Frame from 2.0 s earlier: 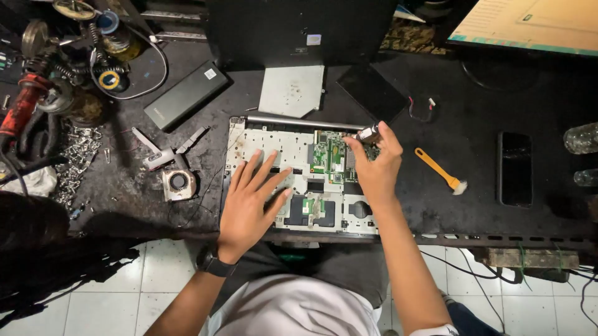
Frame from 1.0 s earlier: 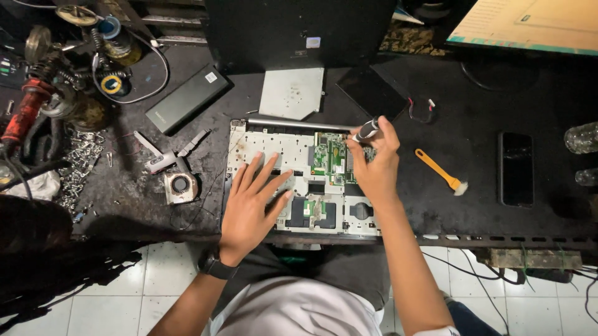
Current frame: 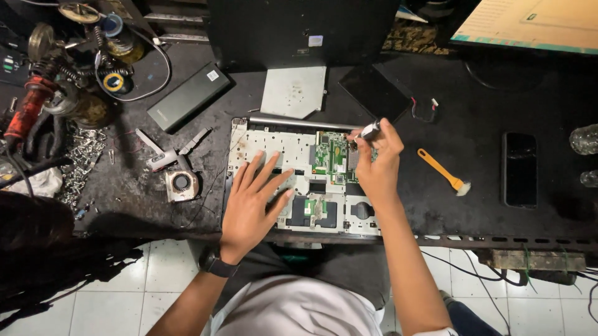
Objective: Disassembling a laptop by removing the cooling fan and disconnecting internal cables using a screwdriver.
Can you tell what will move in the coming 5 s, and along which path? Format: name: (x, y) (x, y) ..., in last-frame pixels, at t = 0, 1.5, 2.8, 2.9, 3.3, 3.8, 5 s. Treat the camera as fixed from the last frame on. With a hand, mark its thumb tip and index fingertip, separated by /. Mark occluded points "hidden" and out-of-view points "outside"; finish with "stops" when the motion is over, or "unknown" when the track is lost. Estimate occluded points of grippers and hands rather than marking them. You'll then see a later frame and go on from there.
black and white screwdriver: (370, 132) (373, 132) (383, 186) stops
left hand: (292, 192)/(293, 174) (291, 193)/(293, 174) (286, 190)/(290, 177) (284, 190)/(287, 179) (245, 195)/(251, 188) (191, 190)/(162, 181) (174, 142)/(171, 133)
right hand: (359, 138)/(386, 118) (363, 139)/(394, 121) (394, 111)/(400, 101) (378, 116)/(381, 104) (395, 162)/(391, 157) (406, 164)/(403, 158) (405, 166)/(402, 160)

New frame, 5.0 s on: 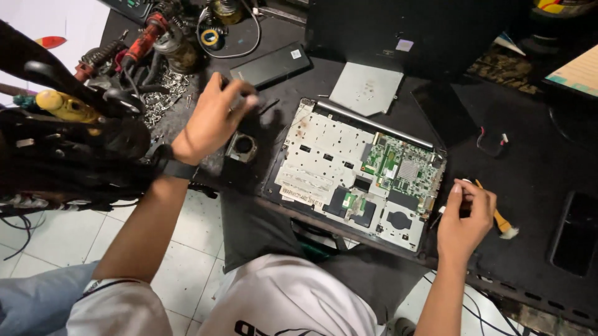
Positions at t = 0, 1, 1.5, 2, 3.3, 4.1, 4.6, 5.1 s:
black laptop speaker with wire: hidden (238, 85) (208, 81) (362, 218) (439, 243) (409, 237) (359, 192) (303, 212)
black laptop speaker with wire: (264, 108) (267, 112) (253, 104) (315, 165) (272, 168) (224, 186) (233, 218) (268, 218)
left hand: (254, 100)/(252, 92) (265, 121)/(248, 113) (254, 116)/(239, 105) (335, 219)/(332, 199) (259, 173)/(258, 169) (215, 197)/(231, 197) (246, 212)/(254, 200) (281, 211)/(280, 218)
right hand: (459, 187)/(457, 181) (460, 187)/(456, 182) (473, 192)/(472, 186) (419, 235)/(400, 242) (500, 236)/(466, 233) (441, 224)/(403, 205) (361, 194)/(351, 187) (295, 231)/(304, 197)

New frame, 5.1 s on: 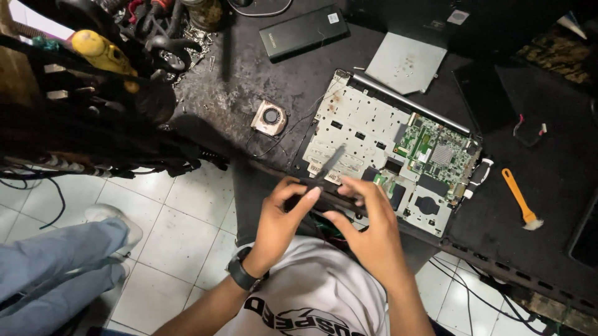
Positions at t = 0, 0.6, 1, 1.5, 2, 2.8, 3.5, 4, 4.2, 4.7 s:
black laptop speaker with wire: (338, 194) (302, 173) (300, 159) (302, 156) (303, 155) (312, 145) stops
black laptop speaker with wire: (297, 198) (274, 201) (260, 203) (257, 204) (266, 199) (391, 215) (473, 248) (479, 254) (481, 263) (486, 263)
left hand: (315, 192)/(312, 200) (282, 188)/(293, 190) (255, 187)/(270, 186) (253, 183)/(267, 182) (261, 183)/(268, 172) (389, 221)/(397, 208) (461, 236)/(463, 236) (474, 255)/(471, 242) (481, 260)/(471, 256) (480, 244)/(484, 247)
right hand: (329, 214)/(342, 180) (311, 193)/(310, 185) (311, 179)/(310, 173) (312, 180)/(314, 180) (313, 184)/(314, 174) (407, 233)/(420, 200) (468, 255)/(490, 238) (473, 259)/(479, 247) (468, 265)/(475, 255) (468, 266)/(482, 260)

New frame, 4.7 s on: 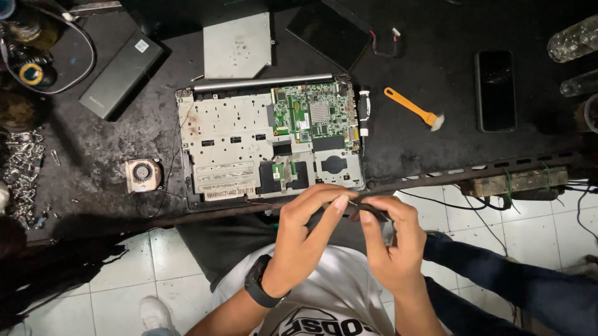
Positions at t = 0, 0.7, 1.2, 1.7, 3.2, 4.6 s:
black laptop speaker with wire: (369, 209) (379, 203) (383, 196) (368, 163) (363, 162) (362, 166)
left hand: (342, 201)/(355, 198) (359, 200)/(362, 204) (362, 182)/(356, 190) (341, 167)/(335, 166) (334, 159)/(327, 165) (335, 165)/(328, 166)
right hand: (365, 216)/(373, 204) (367, 207)/(371, 197) (372, 190)/(371, 183) (356, 161)/(362, 155) (351, 156)/(356, 153) (354, 157)/(353, 155)

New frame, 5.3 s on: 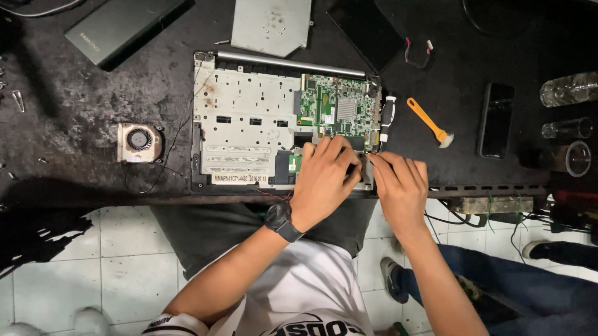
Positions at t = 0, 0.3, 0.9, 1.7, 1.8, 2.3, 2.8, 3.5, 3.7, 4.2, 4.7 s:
black laptop speaker with wire: (376, 168) (375, 168) (379, 168) (383, 170) (384, 169) (389, 164) (384, 175) (369, 173) stops
left hand: (358, 165)/(351, 166) (357, 163)/(350, 165) (357, 163)/(351, 166) (358, 163)/(351, 164) (358, 164)/(351, 165) (358, 163)/(354, 163) (323, 173)/(343, 166) (321, 164)/(333, 165) (320, 164)/(335, 164) (320, 163)/(334, 164) (324, 165)/(334, 163)
right hand: (376, 157)/(371, 157) (375, 158)/(370, 156) (374, 157)/(374, 156) (375, 159)/(375, 156) (374, 158)/(374, 156) (381, 167)/(388, 161) (391, 164)/(386, 148) (378, 167)/(387, 169) (382, 168)/(392, 171) (376, 167)/(383, 172) (356, 179)/(381, 178)

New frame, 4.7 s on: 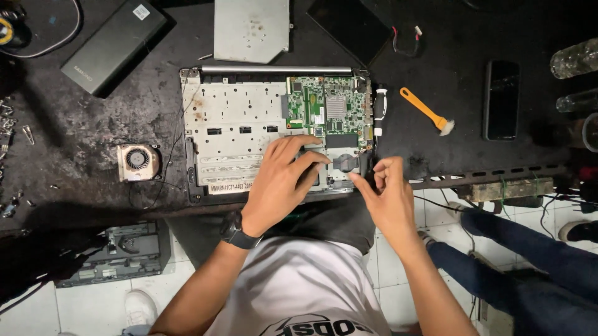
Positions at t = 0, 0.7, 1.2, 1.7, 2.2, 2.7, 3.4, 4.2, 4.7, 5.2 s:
black and white screwdriver: (379, 109) (379, 109) (379, 109) (394, 113) (397, 113) (405, 111) (432, 152) (361, 232) (354, 219) (437, 154)
left hand: (316, 167)/(325, 165) (330, 173)/(331, 165) (257, 77)/(263, 69) (245, 51)/(236, 46) (236, 45)/(231, 41) (237, 50)/(229, 45) (281, 195)/(279, 169) (290, 207)/(288, 189) (292, 198)/(292, 188) (260, 179)/(260, 156)
right hand: (354, 177)/(379, 173) (406, 137)/(410, 134) (386, 123)/(405, 117) (383, 120)/(398, 132) (397, 122)/(400, 131) (405, 121)/(405, 131) (420, 160)/(502, 143) (334, 217)/(405, 258) (330, 212)/(387, 246) (420, 156)/(474, 153)

